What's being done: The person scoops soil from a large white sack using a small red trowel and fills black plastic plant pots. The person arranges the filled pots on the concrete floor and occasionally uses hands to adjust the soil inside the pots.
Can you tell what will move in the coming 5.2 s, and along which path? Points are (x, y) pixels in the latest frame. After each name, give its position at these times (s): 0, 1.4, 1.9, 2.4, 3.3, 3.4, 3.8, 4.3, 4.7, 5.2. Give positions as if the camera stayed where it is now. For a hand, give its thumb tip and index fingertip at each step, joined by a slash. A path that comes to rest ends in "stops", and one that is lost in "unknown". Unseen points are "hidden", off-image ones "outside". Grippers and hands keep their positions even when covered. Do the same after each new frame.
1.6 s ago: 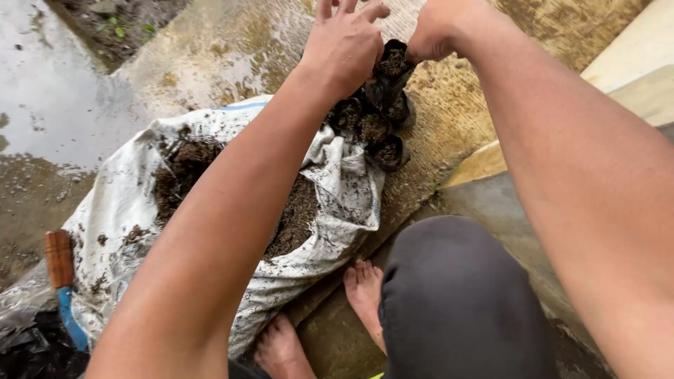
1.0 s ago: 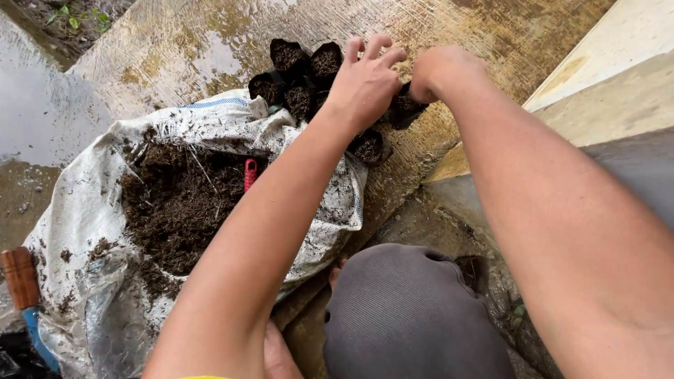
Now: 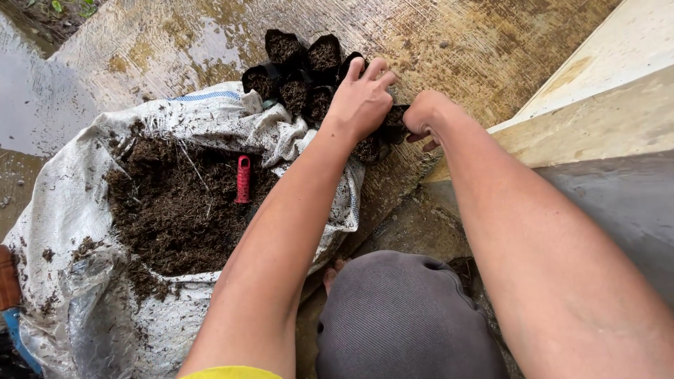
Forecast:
soil-filled black plastic pot: (394, 123) (385, 142) (388, 138) (386, 135) (391, 131) (391, 131) (391, 131) (391, 131) (391, 131) hidden
left hand: (382, 104)/(372, 112) (367, 132)/(365, 133) (368, 132)/(366, 138) (373, 146)/(372, 132) (226, 167)/(225, 167) (205, 178)/(209, 181) (173, 210)/(174, 209) (140, 231)/(146, 233) (67, 277)/(82, 287) (31, 376)/(36, 350)
right hand: (418, 123)/(420, 128) (396, 158)/(401, 126) (406, 158)/(399, 137) (395, 156)/(399, 128) (251, 163)/(258, 164) (236, 178)/(241, 176) (208, 194)/(218, 193) (163, 238)/(182, 233) (88, 282)/(115, 274) (64, 363)/(52, 356)

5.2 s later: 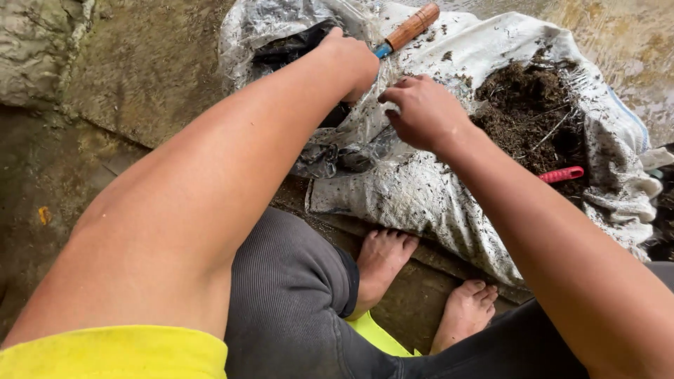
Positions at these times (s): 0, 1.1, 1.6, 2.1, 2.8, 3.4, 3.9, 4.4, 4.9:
black plastic polybag pot: hidden hidden hidden hidden hidden (346, 62) (366, 59) (405, 57) (483, 92)
left hand: (350, 90)/(360, 80) (307, 94)/(318, 74) (291, 82)/(296, 71) (307, 85)/(324, 42) (324, 73)/(330, 66) (339, 69)/(338, 61) (379, 40)/(352, 63) (396, 77)/(375, 55) (485, 80)/(480, 74)
right hand: (384, 114)/(378, 100) (345, 104)/(343, 99) (330, 100)/(329, 79) (336, 92)/(333, 76) (336, 93)/(342, 90) (342, 86)/(347, 80) (365, 63)/(365, 59) (421, 53)/(422, 62) (514, 95)/(515, 115)

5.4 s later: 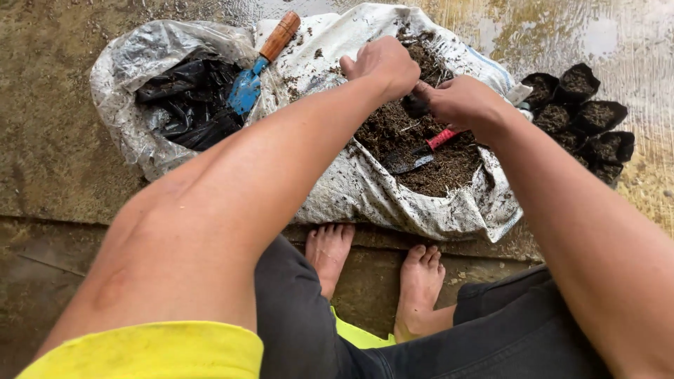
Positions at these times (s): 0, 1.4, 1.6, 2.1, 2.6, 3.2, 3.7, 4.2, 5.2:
small red-handled trowel: (434, 143) (434, 143) (434, 143) (434, 143) (434, 143) (434, 143) (436, 143) (435, 156) (444, 109)
black plastic polybag pot: (416, 102) (448, 91) (449, 92) (448, 101) (444, 105) (442, 101) (440, 83) (439, 92) (444, 83)
left hand: (399, 70)/(405, 80) (438, 84)/(428, 102) (421, 84)/(420, 102) (451, 81)/(412, 109) (437, 98)/(428, 87) (424, 117)/(424, 106) (424, 86)/(418, 92) (418, 92)/(412, 96) (426, 61)/(421, 69)
right hand: (408, 83)/(428, 119) (451, 99)/(455, 95) (465, 104)/(463, 95) (461, 102)/(456, 111) (462, 105)/(458, 114) (462, 107)/(451, 114) (454, 145)/(441, 130) (449, 152)/(446, 145) (455, 118)/(453, 110)

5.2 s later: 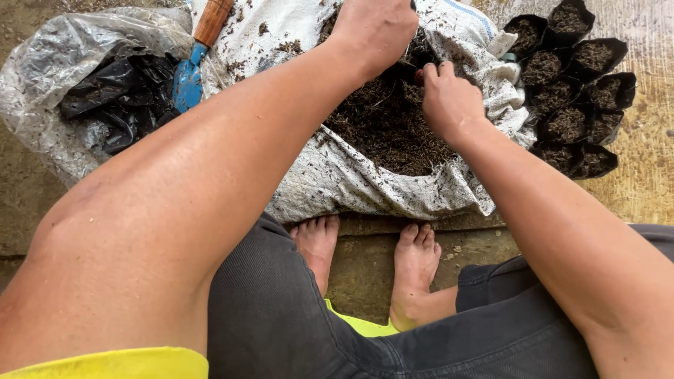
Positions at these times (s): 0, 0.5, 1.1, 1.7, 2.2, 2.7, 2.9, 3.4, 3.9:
small red-handled trowel: (418, 75) (407, 102) (425, 63) (408, 48) (404, 31) (396, 69) (400, 89) (417, 92) (402, 57)
black plastic polybag pot: (415, 44) (407, 45) (404, 38) (391, 46) (382, 43) (384, 22) (393, 32) (403, 25) (401, 18)
left hand: (390, 20)/(386, 30) (383, 15)/(380, 29) (381, 28)/(374, 38) (366, 72)/(359, 73) (365, 69)/(358, 67) (357, 38)/(358, 44) (368, 53)/(365, 55) (378, 33)/(372, 37) (382, 30)/(379, 34)
right hand: (432, 84)/(429, 74) (431, 103)/(410, 85) (430, 80)/(434, 61) (420, 59)/(416, 39) (421, 40)/(417, 18) (404, 78)/(404, 64) (426, 94)/(401, 76) (425, 104)/(420, 84) (414, 65)/(407, 58)

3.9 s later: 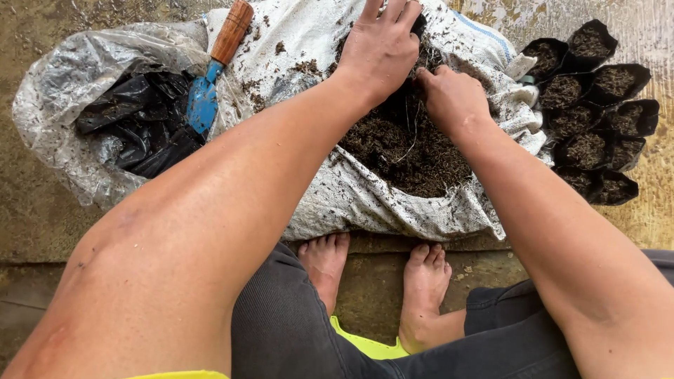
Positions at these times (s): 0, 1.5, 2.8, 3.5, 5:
small red-handled trowel: (418, 76) (472, 136) (450, 121) (445, 126) (451, 120)
black plastic polybag pot: (418, 38) (414, 74) (418, 78) (422, 77) (401, 80)
left hand: (399, 49)/(395, 53) (397, 90)/(382, 91) (397, 88)/(385, 88) (393, 77)/(390, 60) (371, 66)/(381, 64)
right hand: (430, 83)/(422, 76) (490, 142)/(490, 154) (461, 120)/(450, 121) (460, 123)/(448, 124) (472, 116)/(460, 119)

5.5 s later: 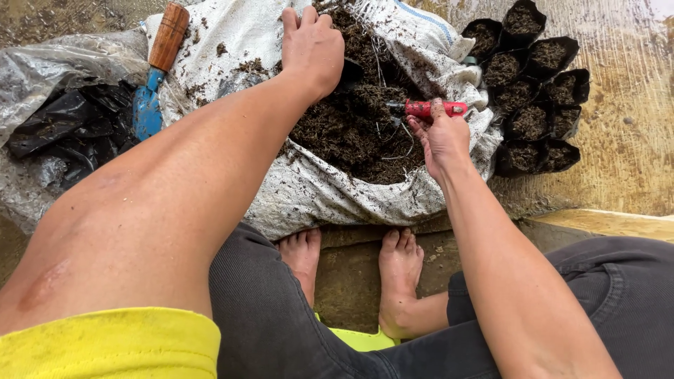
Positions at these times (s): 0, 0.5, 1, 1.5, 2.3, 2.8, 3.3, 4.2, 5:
small red-handled trowel: (415, 108) (425, 93) (400, 84) (391, 79) (395, 85) (395, 85) (388, 74) (425, 87) (426, 115)
black plastic polybag pot: (350, 73) (359, 77) (375, 78) (362, 75) (369, 80) (354, 80) (358, 74) (345, 70) (357, 60)
left hand: (317, 58)/(328, 60) (333, 59)/(340, 73) (371, 76)/(357, 81) (347, 67)/(342, 76) (341, 115)/(379, 81) (330, 104)/(353, 85) (334, 82)/(341, 81) (324, 68)/(318, 70) (347, 74)/(336, 74)
right hand: (436, 101)/(430, 105) (450, 85)/(439, 87) (407, 76)/(410, 86) (388, 88)/(387, 72) (411, 81)/(410, 89) (412, 78)/(413, 90) (389, 84)/(386, 66) (452, 84)/(457, 85) (449, 94)/(456, 95)

